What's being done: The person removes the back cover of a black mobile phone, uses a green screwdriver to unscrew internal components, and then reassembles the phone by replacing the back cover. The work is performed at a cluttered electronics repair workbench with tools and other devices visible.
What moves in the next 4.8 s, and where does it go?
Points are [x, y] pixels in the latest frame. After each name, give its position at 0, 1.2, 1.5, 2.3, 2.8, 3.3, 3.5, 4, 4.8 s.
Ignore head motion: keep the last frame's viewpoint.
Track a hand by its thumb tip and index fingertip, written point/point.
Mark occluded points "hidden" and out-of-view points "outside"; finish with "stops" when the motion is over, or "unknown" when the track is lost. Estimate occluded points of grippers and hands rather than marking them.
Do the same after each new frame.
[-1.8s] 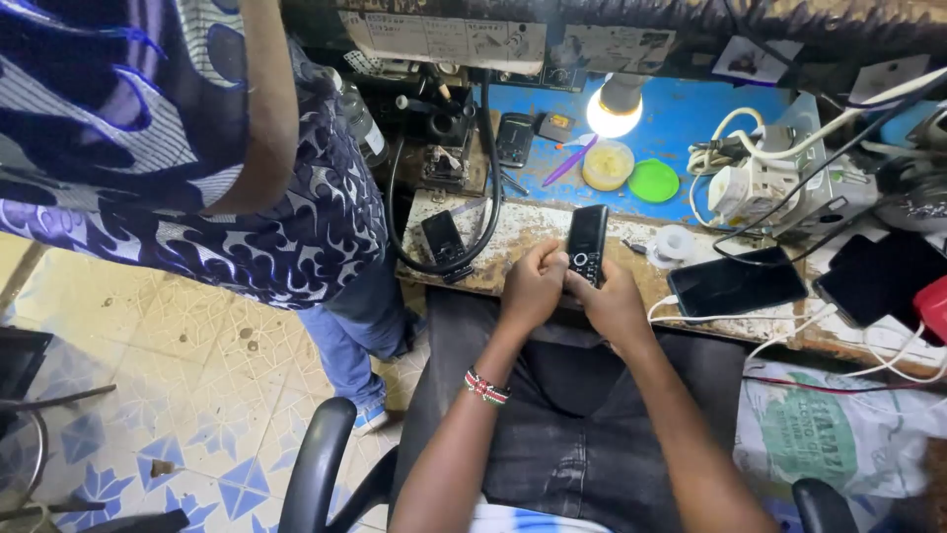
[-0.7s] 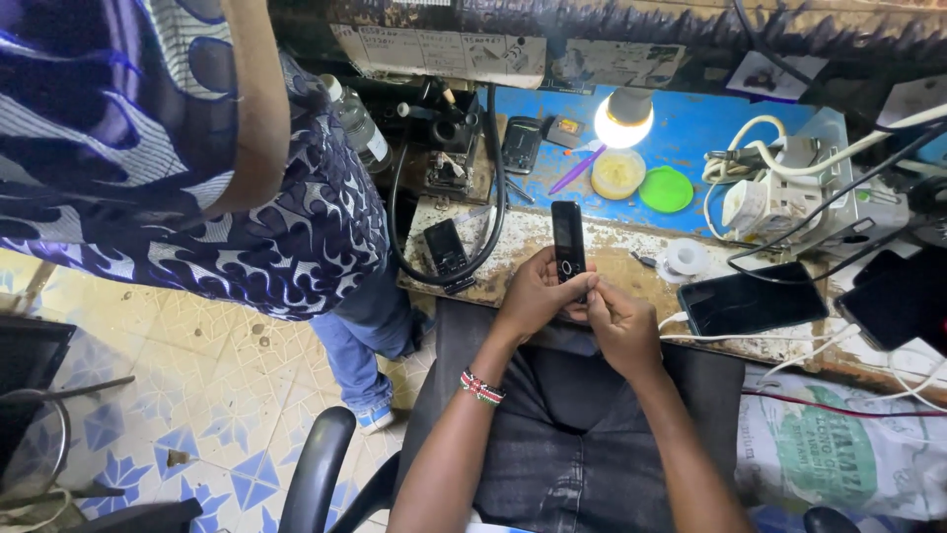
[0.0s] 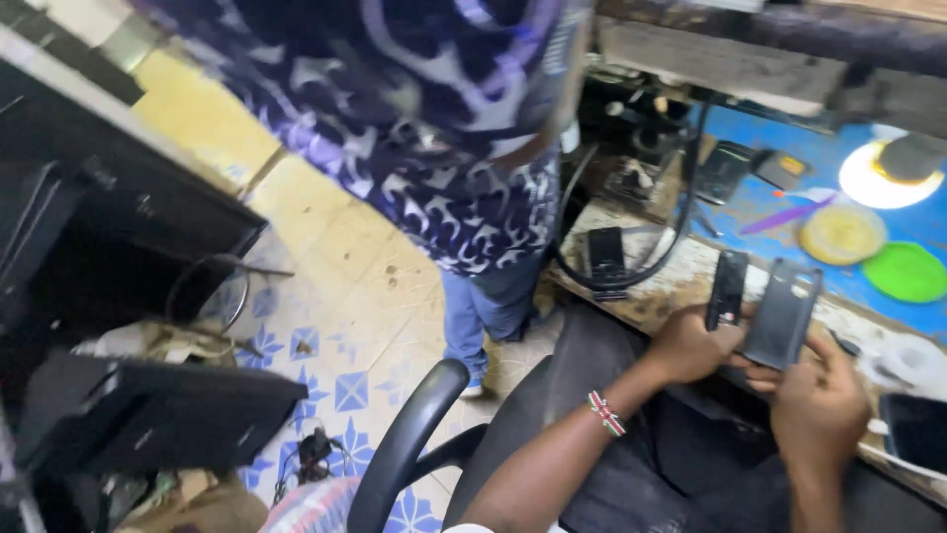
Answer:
black keypad mobile phone: [727, 292] [723, 342] [720, 345] [733, 364] [745, 388] [716, 369] [697, 344] [700, 334] [726, 356]
left hand: [740, 325]/[748, 333] [693, 309]/[784, 345] [690, 311]/[779, 348] [698, 325]/[781, 367] [709, 347]/[792, 394] [696, 332]/[770, 371] [689, 315]/[754, 326] [682, 293]/[741, 314] [730, 292]/[783, 338]
right hand: [801, 370]/[796, 326] [803, 385]/[786, 354] [780, 380]/[786, 354] [735, 437]/[788, 412] [773, 436]/[796, 416] [730, 440]/[745, 420] [703, 429]/[723, 396] [675, 147]/[683, 134] [829, 424]/[852, 408]

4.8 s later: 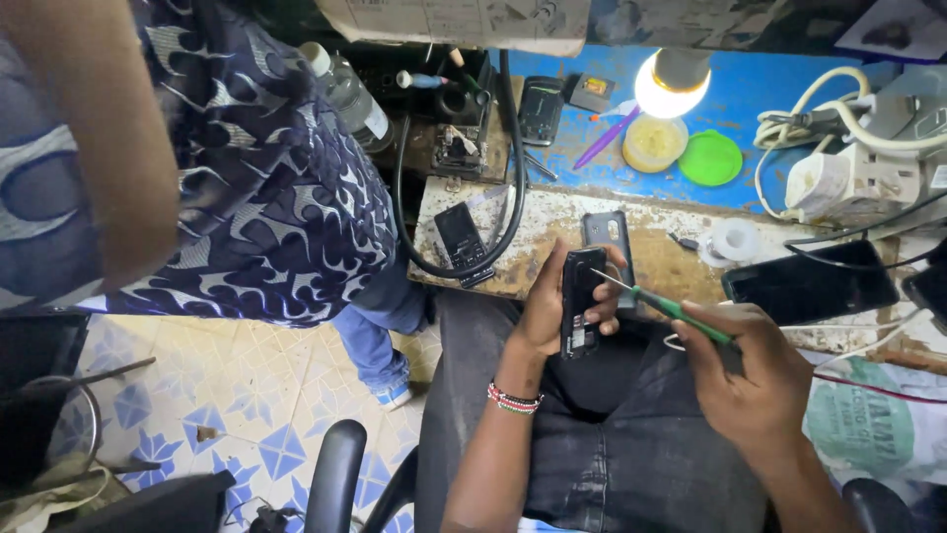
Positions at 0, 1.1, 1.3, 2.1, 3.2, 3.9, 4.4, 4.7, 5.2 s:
black keypad mobile phone: [583, 302] [580, 307] [578, 307] [569, 305] [569, 313] [567, 316] [558, 315] [560, 319] [566, 321]
green screwdriver: [666, 306] [648, 309] [638, 306] [639, 310] [644, 306] [664, 305] [673, 312] [661, 310] [651, 309]
left hand: [563, 240]/[621, 265] [577, 256]/[616, 289] [570, 258]/[608, 290] [559, 258]/[595, 292] [562, 253]/[605, 289] [555, 248]/[610, 270] [546, 247]/[620, 273] [548, 248]/[630, 271] [569, 269]/[622, 259]
right hand: [680, 331]/[692, 310] [649, 331]/[673, 316] [650, 337]/[644, 317] [670, 334]/[660, 323] [667, 327]/[674, 294] [678, 327]/[683, 304] [684, 327]/[686, 310] [677, 325]/[679, 308] [663, 316]/[693, 341]

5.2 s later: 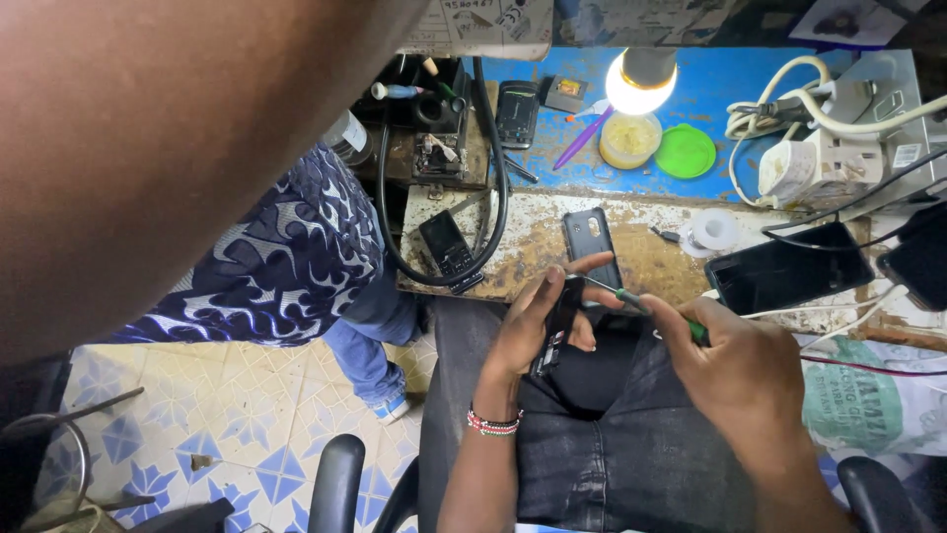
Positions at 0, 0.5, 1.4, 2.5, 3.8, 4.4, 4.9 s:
green screwdriver: [641, 303] [642, 300] [648, 297] [659, 298] [597, 355] stops
left hand: [557, 270]/[609, 256] [550, 265]/[601, 253] [556, 263]/[602, 253] [536, 256]/[599, 250] [541, 251]/[599, 269] [539, 252]/[593, 271] [529, 256]/[591, 260]
right hand: [653, 310]/[684, 333] [650, 320]/[664, 277] [673, 313]/[670, 293] [669, 317]/[667, 291] [592, 369]/[622, 367] [614, 369]/[601, 342] [610, 374]/[608, 342]

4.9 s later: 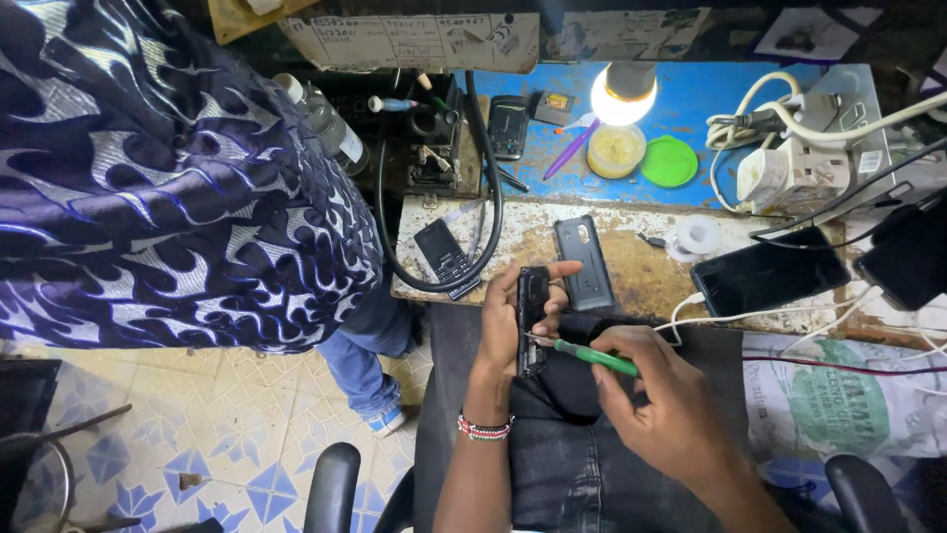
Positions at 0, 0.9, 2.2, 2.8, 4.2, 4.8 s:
black keypad mobile phone: [531, 320] [543, 302] [539, 302] [539, 302] [542, 283] [572, 265]
green screwdriver: [586, 354] [593, 336] [589, 338] [593, 340] [637, 303] [625, 290]
left hand: [519, 263]/[579, 267] [527, 262]/[573, 251] [525, 262]/[569, 249] [524, 261]/[567, 250] [538, 264]/[535, 239] [561, 261]/[534, 220]
right hand: [599, 376]/[596, 344] [605, 359]/[610, 332] [609, 346]/[603, 330] [611, 349]/[599, 328] [661, 319]/[659, 302] [665, 305]/[652, 293]

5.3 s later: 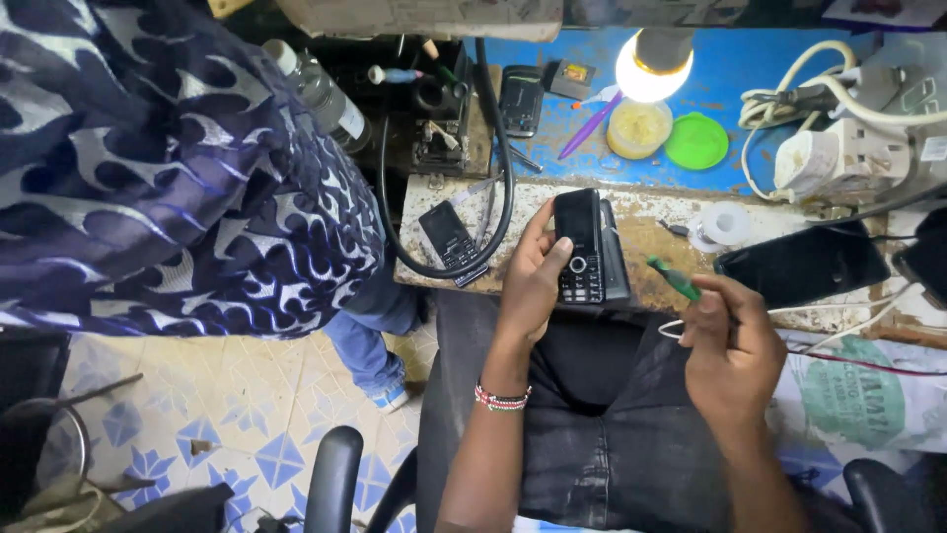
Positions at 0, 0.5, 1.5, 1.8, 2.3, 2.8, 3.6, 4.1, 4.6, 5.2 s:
black keypad mobile phone: [579, 246] [551, 253] [565, 263] [559, 265] [559, 265] [556, 259] [558, 262] stops
green screwdriver: [673, 278] [646, 305] [632, 293] [630, 301] [635, 299] [630, 290] [643, 296] [651, 297] [651, 300] [644, 289]
left hand: [567, 239]/[551, 199] [527, 228]/[578, 205] [538, 242]/[592, 229] [533, 241]/[588, 226] [531, 240]/[583, 224] [532, 235]/[582, 223] [534, 239]/[588, 231] stops
right hand: [710, 300]/[699, 282] [646, 324]/[660, 303] [627, 305]/[652, 293] [622, 326]/[625, 287] [645, 312]/[648, 285] [658, 298]/[651, 287] [647, 314]/[656, 284] [663, 321]/[665, 295] [659, 325]/[658, 299] [648, 305]/[657, 278]

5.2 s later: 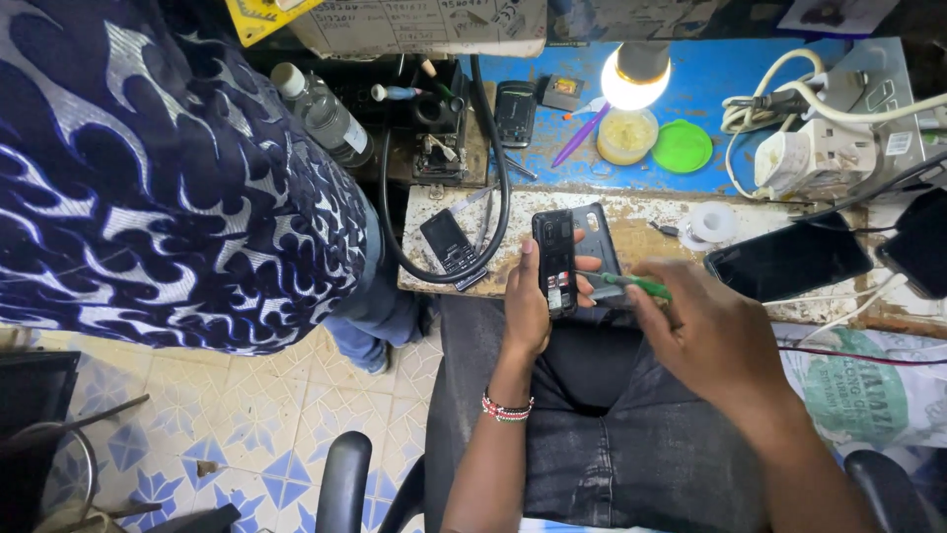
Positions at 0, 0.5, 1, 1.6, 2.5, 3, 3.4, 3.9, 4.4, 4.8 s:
black keypad mobile phone: [555, 264] [555, 264] [554, 264] [556, 264] [555, 262] [555, 262] [553, 262] [577, 238] [559, 238] [560, 239]
green screwdriver: [630, 283] [627, 289] [637, 286] [636, 258] [637, 255] [640, 257] [640, 258] [636, 224] [645, 234] [654, 245]
left hand: [528, 241]/[582, 235] [529, 240]/[581, 234] [528, 241]/[581, 234] [517, 247]/[574, 233] [515, 249]/[576, 230] [516, 250]/[573, 231] [514, 251]/[574, 230] [550, 220]/[593, 225] [518, 217]/[581, 210] [519, 224]/[582, 213]
right hand: [635, 298]/[642, 272] [647, 316]/[641, 276] [651, 311]/[649, 283] [587, 281]/[587, 267] [579, 272]/[581, 262] [582, 278]/[584, 268] [576, 276]/[579, 266] [594, 250]/[592, 252] [590, 256]/[589, 247] [588, 260]/[590, 252]

